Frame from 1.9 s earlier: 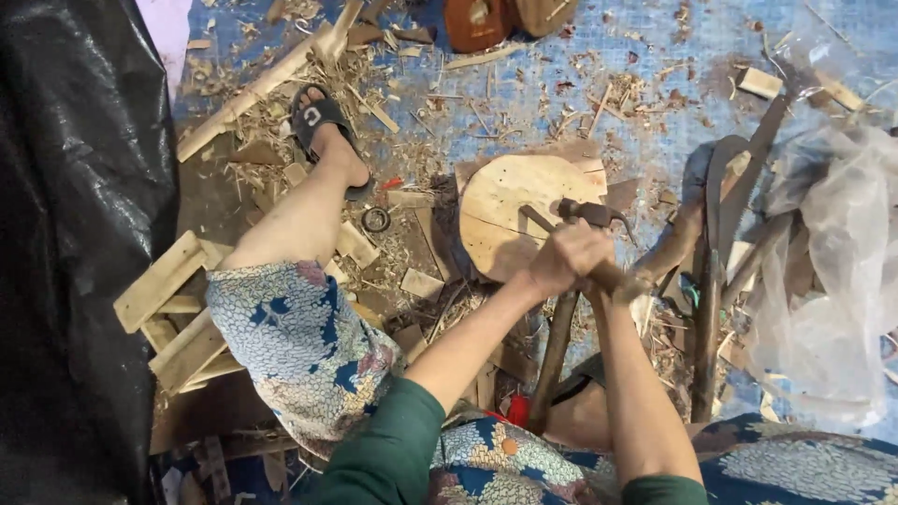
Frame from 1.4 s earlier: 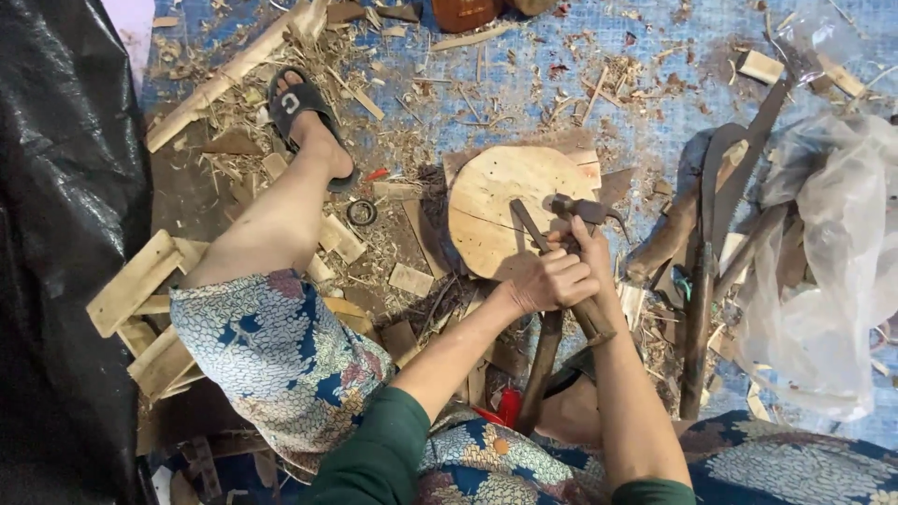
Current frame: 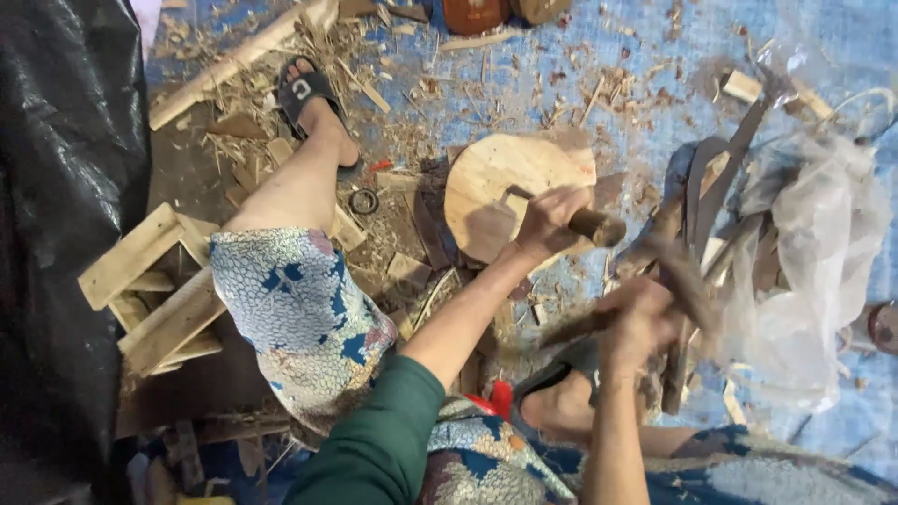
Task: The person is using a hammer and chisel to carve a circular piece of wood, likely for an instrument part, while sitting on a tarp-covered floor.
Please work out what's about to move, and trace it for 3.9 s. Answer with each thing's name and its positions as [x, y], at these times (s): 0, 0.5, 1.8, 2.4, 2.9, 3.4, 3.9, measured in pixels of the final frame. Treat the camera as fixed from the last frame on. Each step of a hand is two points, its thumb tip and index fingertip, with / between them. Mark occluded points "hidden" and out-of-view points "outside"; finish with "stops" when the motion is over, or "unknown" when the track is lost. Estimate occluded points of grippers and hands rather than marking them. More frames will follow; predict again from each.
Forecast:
claw hammer with wooden handle: [652, 285] [701, 312] [565, 247] [565, 255] [587, 268] [649, 205] [662, 207]
wood-handled chisel: [567, 215] [556, 219] [558, 236] [553, 199] [551, 225] [540, 190] [548, 186]
left hand: [592, 208]/[587, 208] [583, 209]/[576, 213] [582, 247]/[587, 234] [576, 195]/[567, 191] [578, 232]/[577, 230] [565, 187]/[554, 187] [569, 188]/[563, 184]
right hand: [658, 273]/[614, 290] [719, 277]/[664, 312] [563, 226]/[582, 228] [545, 234]/[557, 232] [589, 236]/[576, 247] [609, 199]/[623, 199] [609, 179]/[622, 182]

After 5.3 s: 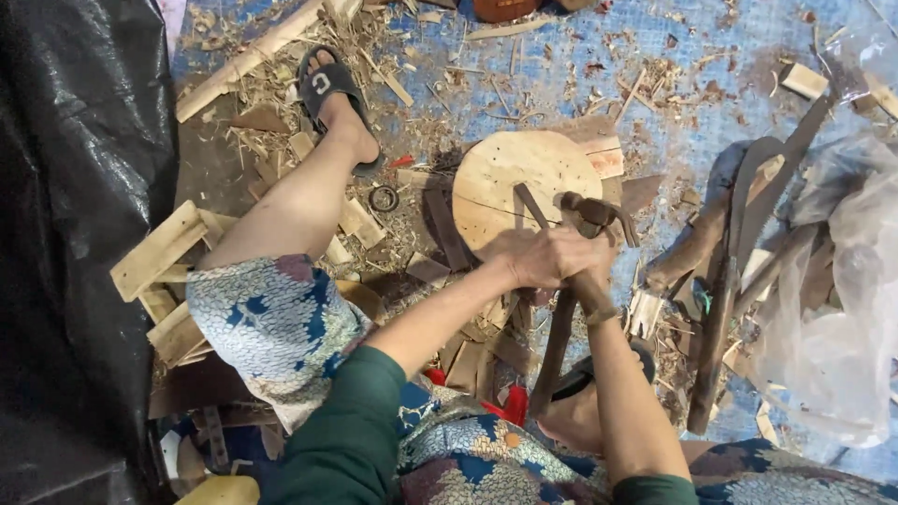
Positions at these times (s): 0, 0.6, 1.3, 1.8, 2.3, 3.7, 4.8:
claw hammer with wooden handle: [585, 245] [591, 248] [588, 244] [589, 241] [587, 244] [586, 243] [552, 66]
wood-handled chisel: [561, 252] [543, 193] [485, 162] [567, 255] [468, 146] [484, 146] [506, 149]
left hand: [598, 269]/[590, 261] [571, 187]/[563, 188] [527, 142]/[511, 166] [601, 258]/[582, 259] [499, 118]/[486, 141] [516, 132]/[510, 152] [529, 147]/[525, 138]
right hand: [572, 231]/[578, 250] [568, 218]/[590, 214] [569, 224]/[583, 218] [567, 229]/[573, 226] [563, 226]/[576, 223] [565, 225]/[571, 230] [489, 93]/[488, 70]

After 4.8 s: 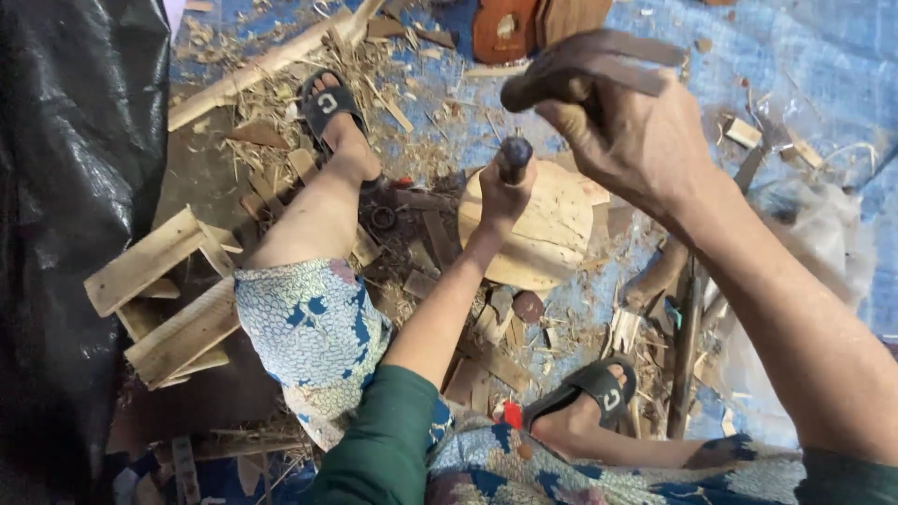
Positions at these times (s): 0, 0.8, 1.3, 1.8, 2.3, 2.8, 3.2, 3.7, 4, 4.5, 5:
claw hammer with wooden handle: [603, 77] [604, 117] [638, 78] [605, 128] [626, 91] [641, 153] [654, 245] [608, 105] [572, 93] [547, 45] [642, 224]
wood-handled chisel: [512, 166] [528, 166] [523, 164] [526, 163] [522, 166] [519, 163] [537, 171] [506, 173] [507, 163] [508, 161] [540, 178]
left hand: [534, 164]/[531, 156] [560, 171]/[548, 161] [550, 160]/[547, 164] [551, 160]/[543, 153] [547, 162]/[543, 164] [544, 159]/[539, 164] [564, 163]/[555, 163] [525, 156]/[522, 159] [532, 155]/[525, 156] [532, 151]/[531, 152] [566, 174]/[558, 184]
right hand: [545, 97]/[543, 77] [558, 123]/[563, 112] [578, 90]/[594, 75] [552, 129]/[555, 119] [566, 104]/[563, 93] [606, 157]/[600, 145] [629, 225]/[630, 258] [556, 110]/[548, 105] [523, 103]/[572, 96] [530, 63]/[555, 44] [619, 210]/[617, 231]

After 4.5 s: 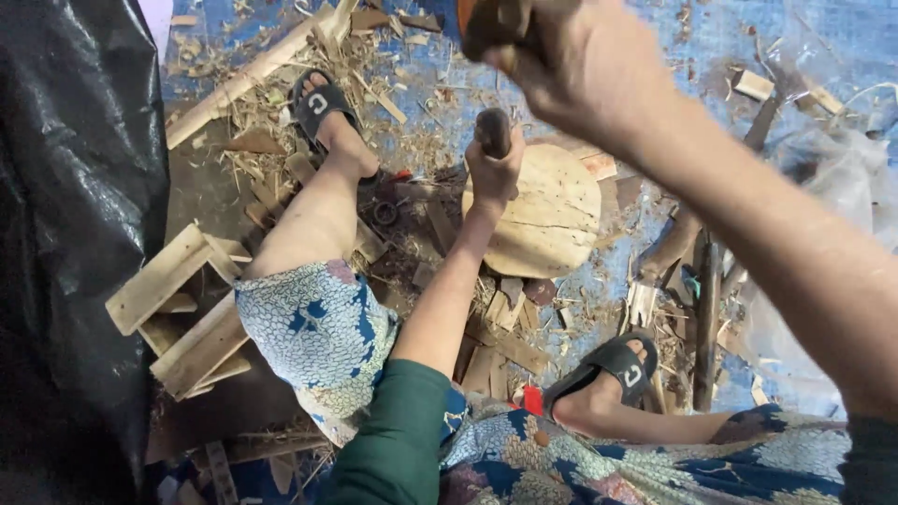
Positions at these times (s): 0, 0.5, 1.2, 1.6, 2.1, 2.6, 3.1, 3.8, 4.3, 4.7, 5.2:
claw hammer with wooden handle: [512, 25] [638, 199] [715, 209] [701, 202] [713, 251] [679, 241] [711, 255] [573, 240] [567, 237] [590, 248] [610, 241]
wood-handled chisel: [494, 147] [529, 162] [586, 237] [574, 227] [562, 196] [557, 200] [554, 200] [552, 238] [530, 205] [412, 195] [426, 219]
round pale wooden disc: [532, 212] [532, 212] [532, 212] [532, 212] [532, 212] [532, 212] [532, 212] [532, 212] [532, 212] [532, 212] [520, 194]
left hand: [518, 135]/[517, 136] [556, 154]/[548, 166] [630, 233]/[617, 235] [619, 219]/[593, 228] [597, 190]/[576, 194] [583, 193]/[577, 197] [589, 190]/[570, 194] [590, 261]/[586, 232] [546, 209]/[555, 195] [427, 175]/[417, 178] [445, 182]/[434, 193]
right hand: [497, 47]/[520, 23] [613, 187]/[613, 208] [704, 191]/[702, 207] [687, 186]/[680, 199] [700, 245]/[671, 258] [647, 233]/[650, 249] [688, 243]/[674, 236] [568, 214]/[566, 238] [566, 214]/[564, 233] [586, 218]/[581, 236] [619, 205]/[618, 213]

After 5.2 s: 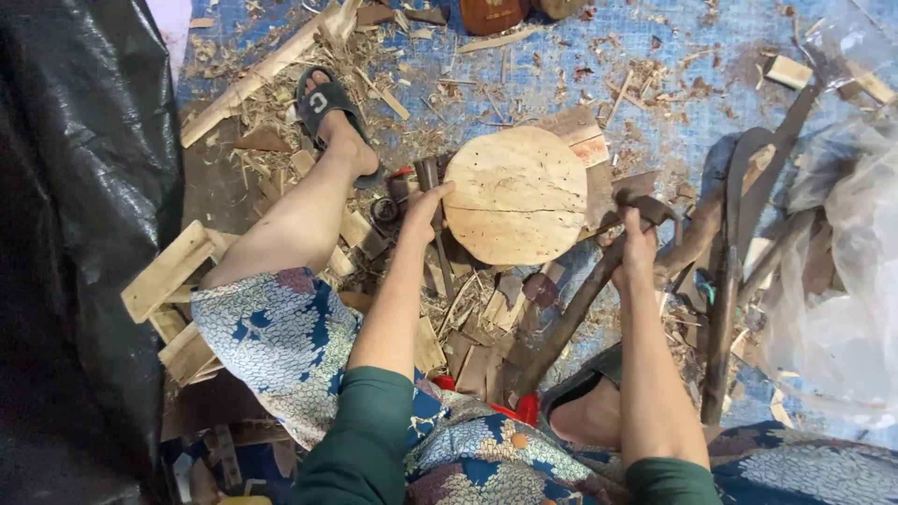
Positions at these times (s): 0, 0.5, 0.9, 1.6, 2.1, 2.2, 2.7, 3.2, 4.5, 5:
claw hammer with wooden handle: [623, 243] [617, 260] [626, 261] [676, 276] [667, 273] [667, 274] [663, 273] [662, 273] [718, 283] [635, 210]
wood-handled chisel: [434, 217] [431, 198] [447, 150] [573, 230] [573, 224] [574, 224] [571, 219] [571, 217] [557, 191] [540, 171]
left hand: [452, 181]/[443, 191] [455, 173]/[446, 175] [469, 129]/[456, 130] [608, 245]/[615, 229] [605, 246]/[611, 229] [605, 244]/[612, 227] [602, 229]/[609, 222] [606, 226]/[607, 218] [604, 191]/[587, 188] [582, 169]/[567, 161]
right hand: [633, 205]/[633, 213] [616, 224]/[616, 234] [625, 230]/[622, 248] [696, 246]/[691, 270] [675, 240]/[668, 269] [677, 239]/[669, 267] [671, 239]/[663, 267] [669, 239]/[661, 270] [712, 263]/[703, 270] [589, 187]/[615, 180]

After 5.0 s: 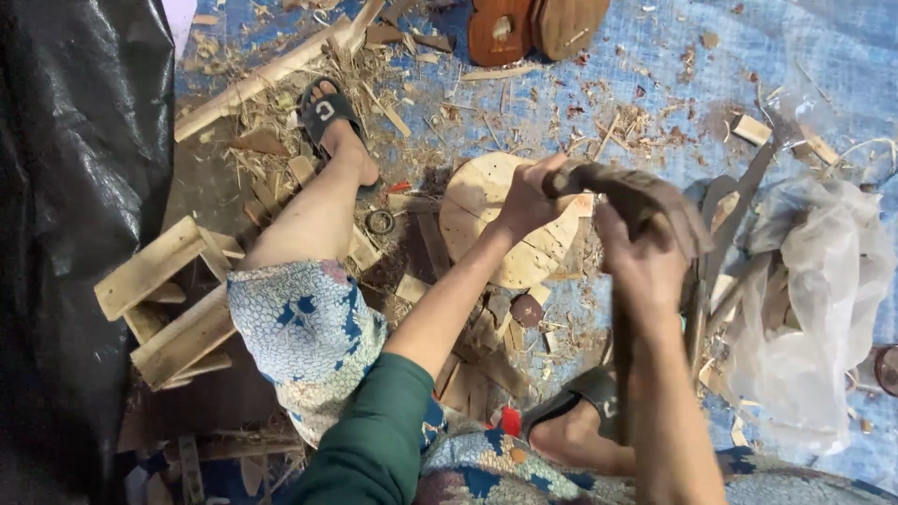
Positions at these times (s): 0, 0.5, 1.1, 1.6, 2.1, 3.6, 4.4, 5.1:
claw hammer with wooden handle: [643, 224] [678, 232] [609, 253] [584, 267] [577, 265] [576, 262] [612, 234] [691, 154]
wood-handled chisel: [547, 187] [554, 187] [549, 193] [565, 265] [466, 179] [484, 167] [545, 171] [548, 183]
left hand: [586, 188]/[574, 179] [586, 197]/[569, 185] [577, 201]/[569, 182] [592, 285]/[594, 267] [500, 156]/[491, 164] [520, 146]/[505, 157] [575, 165]/[559, 159] [575, 176]/[563, 176]
right hand: [604, 200]/[625, 197] [641, 216]/[644, 192] [603, 224]/[606, 243] [562, 245]/[566, 256] [565, 237]/[565, 255] [564, 236]/[565, 253] [604, 199]/[601, 218] [637, 149]/[639, 141]

